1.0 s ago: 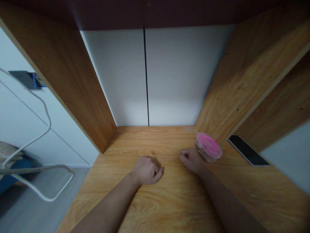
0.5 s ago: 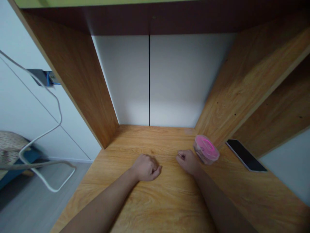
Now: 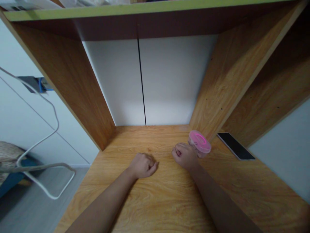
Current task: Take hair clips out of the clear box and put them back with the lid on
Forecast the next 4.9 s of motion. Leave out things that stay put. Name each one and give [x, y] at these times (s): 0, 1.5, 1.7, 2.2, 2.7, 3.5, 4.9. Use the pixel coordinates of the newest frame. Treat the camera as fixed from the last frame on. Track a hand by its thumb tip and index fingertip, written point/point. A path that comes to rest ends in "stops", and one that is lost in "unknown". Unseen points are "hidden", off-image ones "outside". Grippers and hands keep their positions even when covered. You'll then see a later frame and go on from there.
clear plastic box with hinged lid: [200, 145] [160, 155] [161, 155] [161, 155] stops
pink oval inner tray: [200, 141] [160, 150] [160, 151] [161, 151] [164, 152] [164, 150] [162, 150]
left hand: [157, 163]/[149, 171] [158, 160]/[154, 145] [160, 160]/[155, 150] stops
right hand: [176, 150]/[180, 156] [165, 159]/[161, 152] [165, 160]/[161, 153] [166, 160]/[163, 151] [167, 162]/[164, 151] [166, 161]/[164, 149] [164, 161]/[163, 150]

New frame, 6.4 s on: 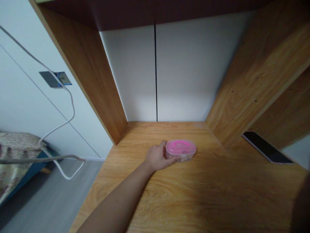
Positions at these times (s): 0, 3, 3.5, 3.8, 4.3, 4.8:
clear plastic box with hinged lid: [181, 151] [182, 151] [182, 151] [182, 151] [178, 149] [174, 149]
pink oval inner tray: [181, 147] [182, 148] [182, 148] [182, 148] [177, 146] [173, 144]
left hand: [180, 159]/[170, 147] [181, 159]/[172, 148] [180, 159]/[172, 148] [180, 158]/[172, 148] [179, 156]/[171, 146] [175, 153]/[169, 146]

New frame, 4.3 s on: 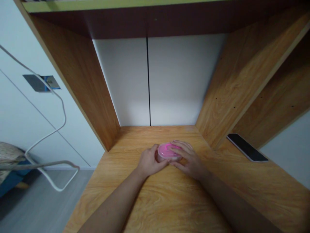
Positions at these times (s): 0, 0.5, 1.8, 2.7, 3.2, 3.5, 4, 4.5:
clear plastic box with hinged lid: [170, 153] [165, 153] [167, 158] [169, 161] [169, 158] [170, 158] [162, 150] [161, 149]
pink oval inner tray: [169, 150] [164, 149] [167, 154] [170, 158] [171, 156] [171, 156] [189, 137] [193, 139]
small black and pale hair elastics: hidden hidden hidden [175, 160] [175, 158] [175, 158] [191, 139] [194, 142]
left hand: [170, 160]/[163, 150] [166, 157]/[161, 151] [167, 165]/[162, 148] [169, 169]/[152, 138] [166, 168]/[164, 146] [167, 167]/[163, 145] [161, 156]/[153, 139] [161, 155]/[153, 139]
right hand: [172, 160]/[170, 150] [170, 159]/[165, 149] [175, 163]/[168, 157] [183, 152]/[179, 141] [173, 163]/[172, 148] [173, 163]/[172, 148] [188, 140]/[194, 134] [202, 142]/[198, 138]

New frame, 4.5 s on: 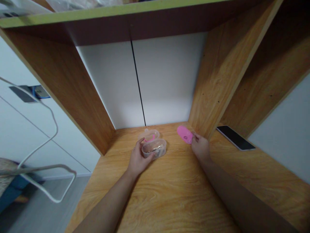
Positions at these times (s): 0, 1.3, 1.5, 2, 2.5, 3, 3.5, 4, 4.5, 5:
right hand: [193, 137]/[190, 133] [195, 134]/[195, 131] [192, 137]/[187, 135] [187, 138]/[190, 130] [189, 139]/[185, 130] [175, 150]/[170, 146] [177, 148]/[180, 141] stops

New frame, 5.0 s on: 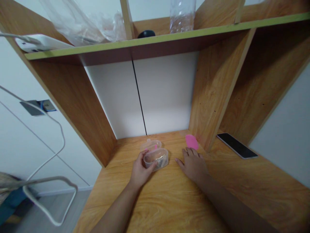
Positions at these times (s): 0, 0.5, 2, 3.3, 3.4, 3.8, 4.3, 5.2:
clear plastic box with hinged lid: [156, 158] [156, 158] [165, 164] [167, 161] [166, 162] [161, 158] [156, 158] [154, 157]
right hand: [178, 157]/[183, 151] [179, 157]/[185, 155] [174, 158]/[171, 146] [178, 155]/[177, 155] [178, 155]/[176, 153] [174, 160]/[171, 145] [172, 165]/[165, 151] [172, 166]/[172, 165]

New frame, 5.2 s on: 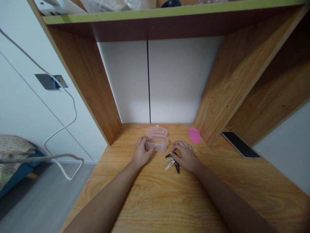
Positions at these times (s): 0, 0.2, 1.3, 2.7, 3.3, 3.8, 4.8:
clear plastic box with hinged lid: [157, 143] [157, 143] [157, 143] [157, 143] [164, 147] [165, 149] [158, 142]
black hair clip: [177, 167] [177, 167] [177, 167] [169, 162] [171, 149] [167, 151] [162, 147]
black hair clip: [169, 155] [170, 155] [172, 148] [172, 155] [171, 146] [166, 150] [163, 145]
left hand: [154, 146]/[152, 142] [154, 146]/[152, 142] [154, 146]/[151, 142] [154, 146]/[152, 142] [159, 153]/[157, 142] [162, 157]/[160, 147] [155, 147]/[152, 141]
right hand: [172, 154]/[173, 152] [175, 154]/[176, 155] [177, 148]/[174, 149] [172, 157]/[169, 156] [176, 147]/[175, 149] [172, 149]/[171, 149] [168, 161]/[167, 160]

